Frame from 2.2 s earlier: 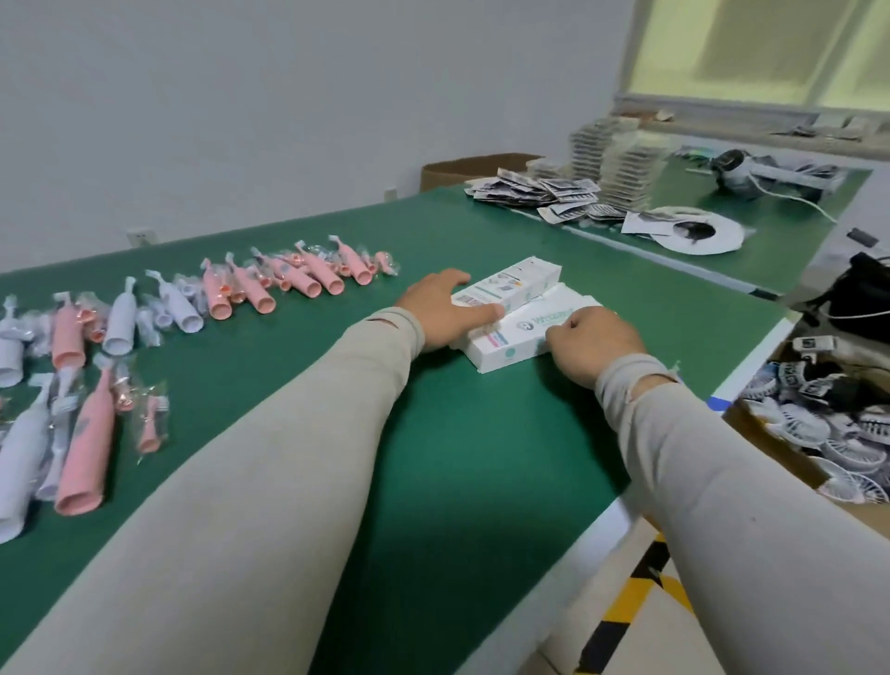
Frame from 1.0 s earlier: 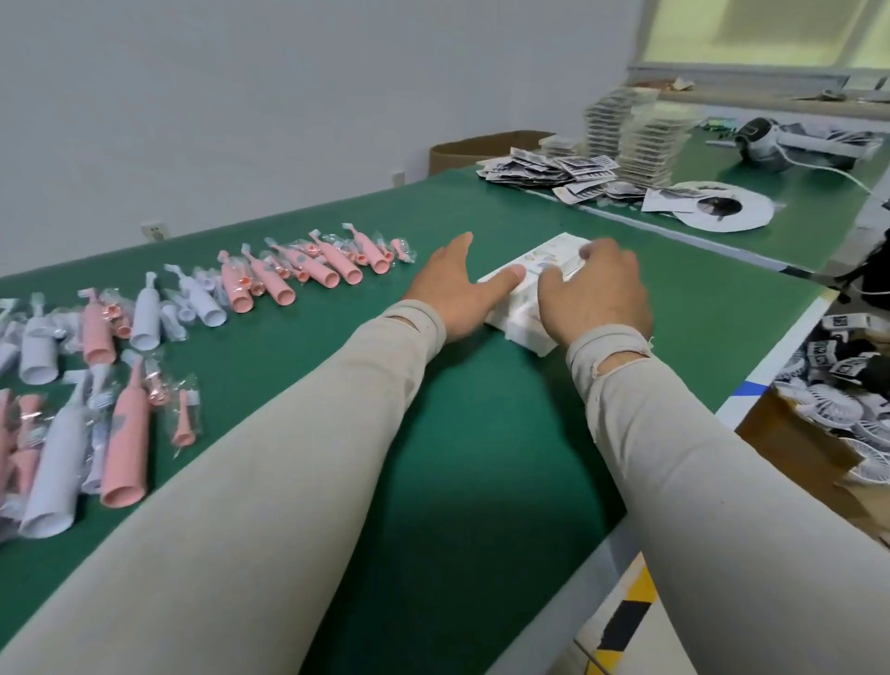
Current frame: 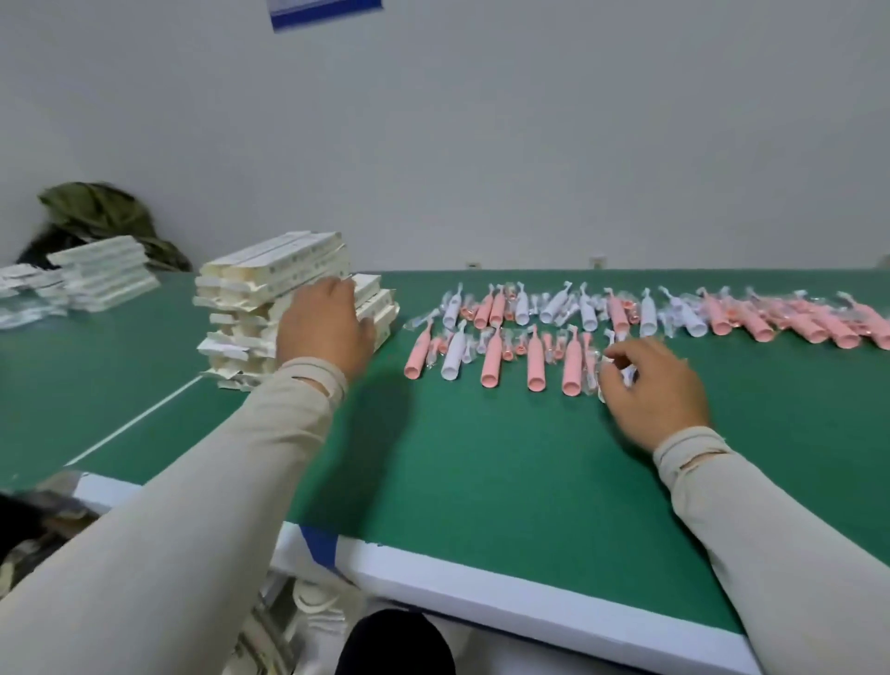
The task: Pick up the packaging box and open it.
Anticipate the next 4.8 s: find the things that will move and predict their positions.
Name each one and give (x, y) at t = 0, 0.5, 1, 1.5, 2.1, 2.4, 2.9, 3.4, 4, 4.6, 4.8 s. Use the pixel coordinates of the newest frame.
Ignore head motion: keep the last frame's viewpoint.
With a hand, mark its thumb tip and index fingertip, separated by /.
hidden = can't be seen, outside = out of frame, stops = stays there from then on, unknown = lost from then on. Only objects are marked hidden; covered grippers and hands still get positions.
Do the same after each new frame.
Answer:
white toothbrush packaging box: (356, 288) (344, 300) (360, 298) (708, 316) (521, 331) (517, 330) (508, 330) (506, 325) (520, 323) (525, 319) (534, 319)
left hand: (364, 314)/(347, 291) (317, 331)/(311, 323) (344, 312)/(344, 306) (648, 351)/(646, 340) (507, 301)/(539, 308) (495, 300)/(526, 299) (485, 300)/(524, 314) (495, 301)/(523, 311) (536, 308)/(545, 303) (546, 310)/(546, 305) (557, 311)/(568, 320)
right hand: (605, 360)/(602, 355) (611, 362)/(606, 357) (607, 363)/(603, 366) (671, 334)/(652, 327) (596, 359)/(595, 371) (577, 371)/(580, 369) (554, 392)/(570, 377) (562, 370)/(573, 375) (555, 390)/(562, 368) (572, 366)/(568, 355) (575, 365)/(574, 360)

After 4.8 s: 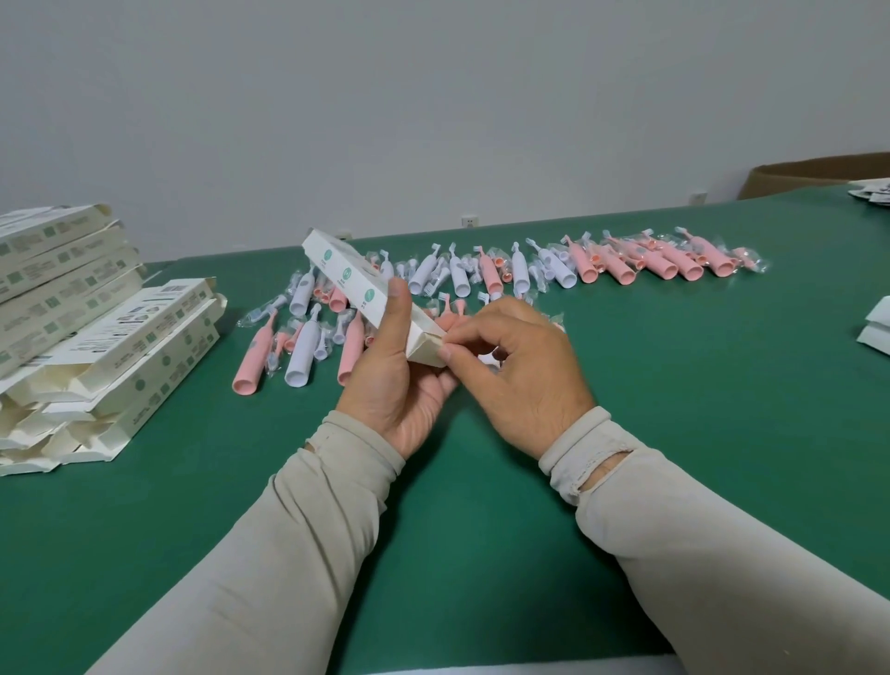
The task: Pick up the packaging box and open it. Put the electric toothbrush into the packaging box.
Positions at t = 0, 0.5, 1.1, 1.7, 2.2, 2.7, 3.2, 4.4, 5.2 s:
white toothbrush packaging box: (373, 295) (395, 295) (434, 240) (458, 290) (462, 306) (418, 279) (429, 282) (440, 294) (451, 310)
pink electric toothbrush: (526, 318) (526, 318) (526, 318) (526, 318) (526, 318) (526, 318) (566, 310) (600, 320) (671, 225)
left hand: (409, 280)/(431, 289) (398, 277)/(459, 305) (445, 334)/(409, 303) (451, 328)/(398, 305) (448, 336)/(392, 325) (413, 311)/(360, 304) (419, 317)/(370, 308) (435, 333)/(382, 316) (433, 347)/(396, 306)
right hand: (442, 347)/(440, 340) (452, 344)/(490, 355) (518, 276)/(508, 302) (522, 282)/(520, 274) (534, 301)/(509, 254) (577, 286)/(579, 267) (523, 341)/(533, 346) (570, 342)/(600, 323) (584, 270)/(588, 249)

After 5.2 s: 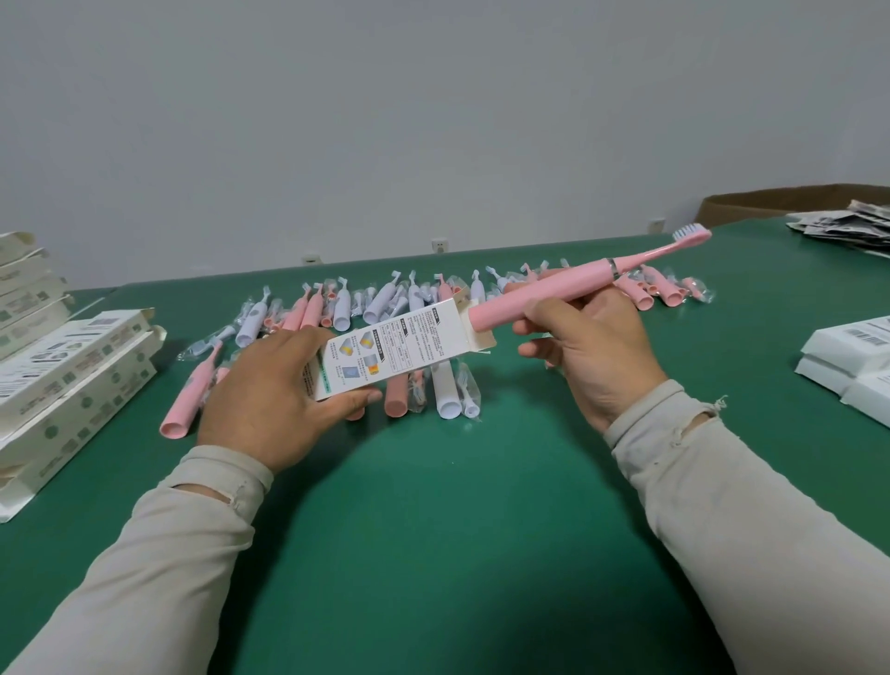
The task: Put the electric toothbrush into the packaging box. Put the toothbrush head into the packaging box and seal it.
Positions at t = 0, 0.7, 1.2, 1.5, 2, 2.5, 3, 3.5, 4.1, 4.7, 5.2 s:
white toothbrush packaging box: (395, 347) (391, 345) (392, 348) (396, 344) (400, 346) (403, 342) (409, 355) (429, 365) (417, 348) (415, 350) (423, 357)
pink electric toothbrush: (577, 283) (558, 295) (499, 327) hidden hidden hidden hidden hidden hidden hidden hidden
wrapped pink toothbrush head: (509, 371) (509, 371) (509, 371) (509, 371) (554, 378) (593, 384) (507, 334) hidden hidden hidden hidden
wrapped pink toothbrush head: (556, 352) (556, 352) (556, 352) (556, 352) (556, 352) (556, 352) hidden hidden (550, 356) (554, 310) (539, 312)
left hand: (373, 387)/(339, 342) (374, 388)/(340, 339) (375, 390)/(336, 342) (378, 390)/(341, 344) (373, 395)/(349, 342) (373, 392)/(348, 338) (371, 395)/(351, 333) (386, 406)/(371, 342) (376, 389)/(354, 334) (375, 388)/(355, 330) (379, 398)/(363, 336)
right hand: (527, 307)/(531, 286) (514, 300)/(515, 301) (558, 292)/(548, 290) (498, 327)/(490, 311) (544, 321)/(522, 309) (612, 389)/(605, 392) (530, 330)/(523, 334) (518, 337)/(505, 335) (552, 360)/(565, 375) (548, 319)/(548, 285) (536, 313)/(549, 283)

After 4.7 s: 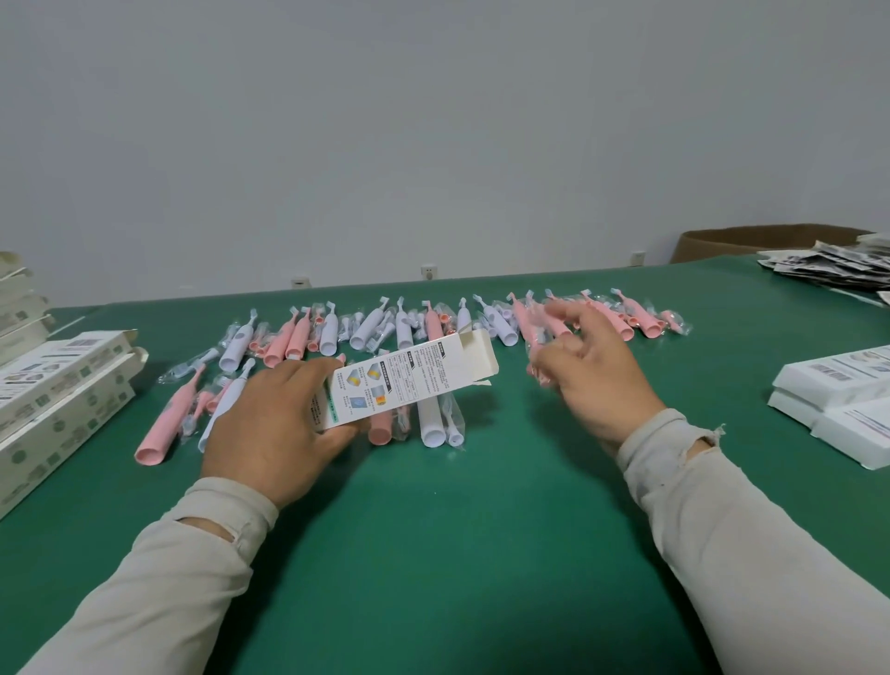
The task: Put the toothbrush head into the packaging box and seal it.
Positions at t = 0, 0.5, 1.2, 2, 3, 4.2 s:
white toothbrush packaging box: (400, 377) (408, 385) (414, 391) (410, 388) (404, 379) outside
left hand: (359, 416)/(342, 357) (364, 425)/(350, 363) (382, 431)/(360, 370) (381, 432)/(359, 370) (373, 424)/(355, 365) (483, 473)/(481, 431)
right hand: (531, 350)/(532, 317) (520, 344)/(533, 316) (491, 360)/(501, 359) (487, 376)/(472, 351) (480, 360)/(471, 354) outside

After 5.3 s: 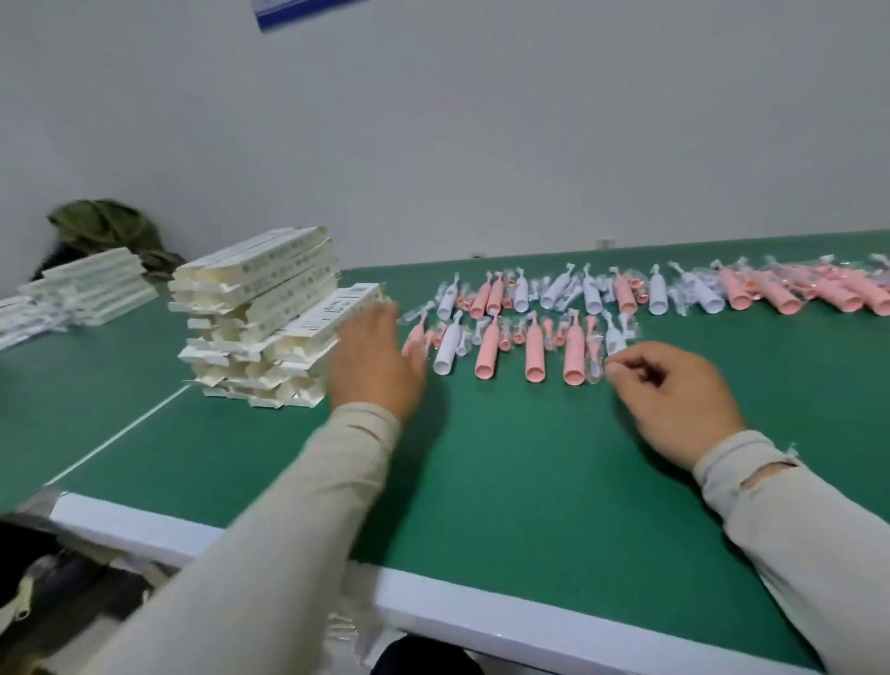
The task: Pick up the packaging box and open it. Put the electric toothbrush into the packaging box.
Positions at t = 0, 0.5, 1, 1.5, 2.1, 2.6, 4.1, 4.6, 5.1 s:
white toothbrush packaging box: (328, 316) (328, 318) (617, 261) (549, 321) (471, 338) (493, 309) (499, 313) (584, 324) (563, 329)
left hand: (410, 338)/(392, 318) (312, 339)/(302, 349) (573, 304)/(566, 313) (550, 287)/(573, 311) (482, 289)/(520, 309) (549, 299)/(552, 294) (536, 289)/(546, 283) (544, 367)/(523, 335) (575, 341)/(537, 296)
right hand: (606, 369)/(604, 378) (608, 370)/(607, 378) (620, 268)/(583, 281) (595, 316)/(573, 329) (565, 351)/(565, 354) (563, 361)/(577, 366) (570, 342)/(569, 338) (710, 258)/(652, 286) (662, 305)/(648, 316)

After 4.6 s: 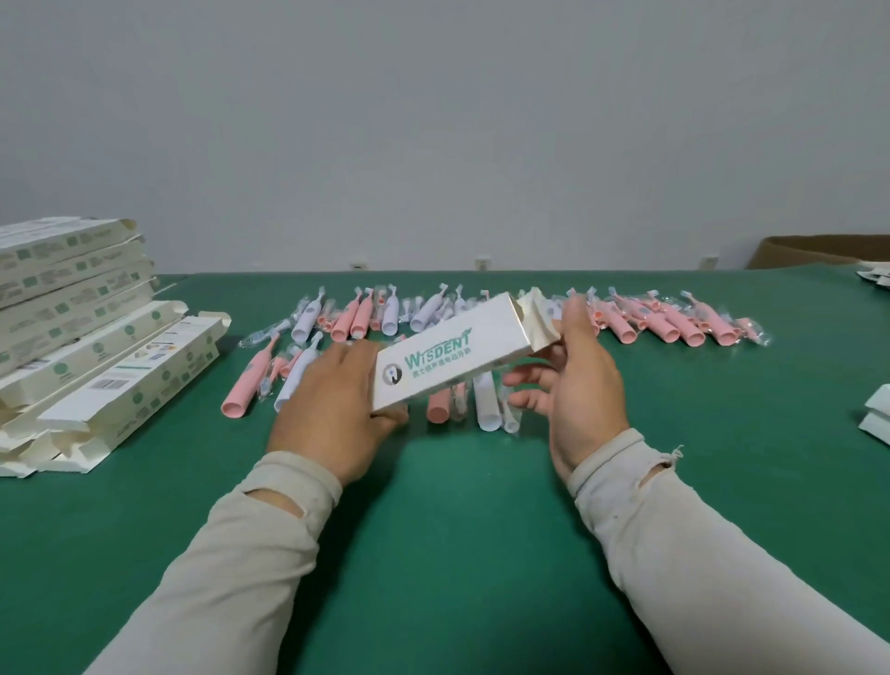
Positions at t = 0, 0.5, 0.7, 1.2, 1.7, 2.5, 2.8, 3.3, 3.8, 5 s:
white toothbrush packaging box: (456, 349) (446, 350) (445, 359) (443, 364) (435, 363) (431, 356) (433, 363) (398, 327) (408, 334) (423, 353)
white electric toothbrush: (487, 399) (487, 399) (487, 399) (487, 399) (487, 399) (487, 399) (487, 399) (487, 399) (502, 375) (601, 309)
left hand: (406, 407)/(381, 370) (436, 382)/(399, 325) (431, 394)/(405, 337) (430, 401)/(408, 349) (423, 397)/(400, 344) (420, 391)/(392, 340) (417, 397)/(396, 343) (385, 361)/(342, 325) (392, 369)/(351, 335) (408, 387)/(375, 348)
right hand: (567, 297)/(515, 322) (525, 340)/(512, 352) (524, 341)/(504, 380) (531, 348)/(527, 347) (508, 353)/(504, 348) (506, 369)/(498, 310) (503, 378)/(491, 309) (488, 375)/(477, 351) (486, 395)/(498, 384) (544, 330)/(551, 317)

